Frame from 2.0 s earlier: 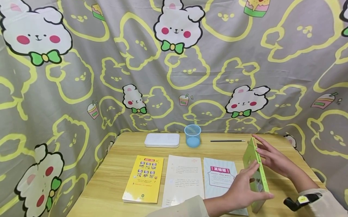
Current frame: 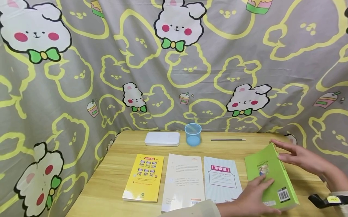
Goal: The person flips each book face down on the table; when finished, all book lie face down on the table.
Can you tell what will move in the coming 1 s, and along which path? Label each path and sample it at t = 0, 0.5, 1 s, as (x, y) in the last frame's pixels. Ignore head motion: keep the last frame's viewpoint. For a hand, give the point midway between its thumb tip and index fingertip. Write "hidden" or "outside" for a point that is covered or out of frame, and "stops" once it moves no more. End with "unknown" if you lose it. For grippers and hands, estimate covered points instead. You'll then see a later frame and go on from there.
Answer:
left hand: (280, 197) (274, 206) (273, 214)
right hand: (278, 148) (280, 153) (280, 158)

